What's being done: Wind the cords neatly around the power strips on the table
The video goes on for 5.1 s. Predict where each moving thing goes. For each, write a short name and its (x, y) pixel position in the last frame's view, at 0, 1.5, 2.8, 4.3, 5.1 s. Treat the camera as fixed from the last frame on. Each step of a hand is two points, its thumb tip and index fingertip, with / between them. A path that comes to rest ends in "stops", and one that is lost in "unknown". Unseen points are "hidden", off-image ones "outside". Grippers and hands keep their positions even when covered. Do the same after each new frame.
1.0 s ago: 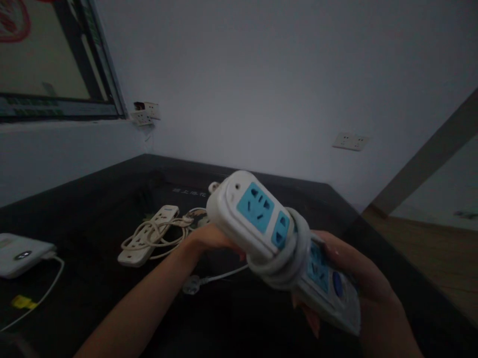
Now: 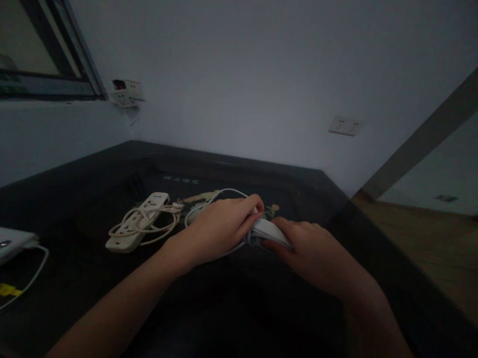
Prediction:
white power strip with blue sockets and cord: (258, 228) (288, 184) (294, 194) (272, 299) (255, 236)
left hand: (258, 214)/(260, 214) (264, 208)/(260, 216) (256, 218)/(239, 234) (242, 252)/(241, 246) (249, 222)/(248, 222)
right hand: (266, 239)/(272, 235) (305, 190)/(301, 178) (316, 193)/(292, 186) (313, 286)/(268, 262) (267, 246)/(269, 240)

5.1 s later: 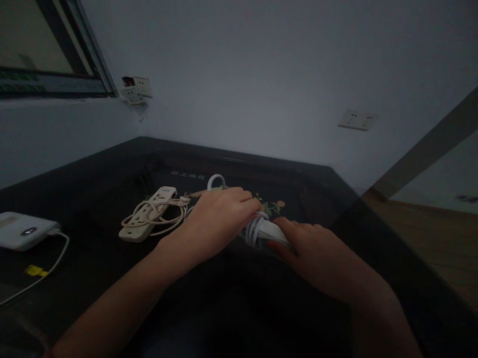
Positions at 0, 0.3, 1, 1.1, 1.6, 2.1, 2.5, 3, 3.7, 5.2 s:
white power strip with blue sockets and cord: (260, 230) (275, 202) (311, 181) (314, 183) (315, 177) (322, 177) (345, 183) (402, 211) (380, 174) (275, 269)
left hand: (255, 215)/(253, 215) (253, 214)/(262, 209) (289, 223)/(280, 229) (285, 216)/(276, 222) (285, 217)/(273, 220) (284, 235)/(284, 232) (280, 214)/(285, 216) (287, 241)/(298, 242) (259, 212)/(252, 233) (253, 224)/(243, 222)
right hand: (272, 240)/(274, 234) (279, 214)/(286, 207) (329, 184)/(315, 181) (334, 185)/(315, 180) (335, 178)/(323, 175) (348, 177)/(324, 173) (388, 184)/(347, 190) (456, 214)/(352, 191) (416, 170)/(366, 184) (319, 260)/(283, 248)

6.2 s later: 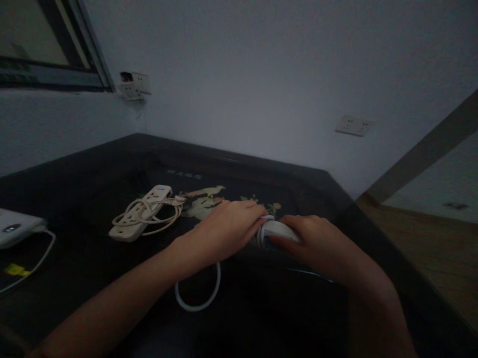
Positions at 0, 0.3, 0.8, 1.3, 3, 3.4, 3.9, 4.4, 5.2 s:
white power strip with blue sockets and cord: (270, 233) (281, 206) (299, 188) (303, 189) (249, 257) (263, 268) (257, 246) (273, 204) (302, 178)
left hand: (266, 221)/(267, 221) (266, 212)/(270, 221) (301, 233)/(290, 236) (295, 224)/(284, 227) unknown
right hand: (273, 235)/(280, 237) (289, 213)/(293, 219) (317, 195)/(304, 195) (329, 195)/(304, 191) (280, 258)/(264, 250) (283, 280)/(283, 273) (269, 247)/(275, 245) (279, 211)/(288, 214) (315, 189)/(315, 167)

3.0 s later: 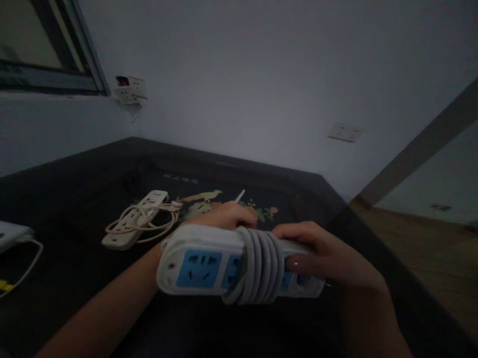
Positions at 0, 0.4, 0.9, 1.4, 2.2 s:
white power strip with blue sockets and cord: (248, 265) (262, 274) (255, 252) (270, 209) (298, 184)
right hand: (279, 266)/(263, 256) (282, 286)/(282, 279) (267, 253)/(273, 250) (276, 216)/(285, 219) (310, 195)/(310, 173)

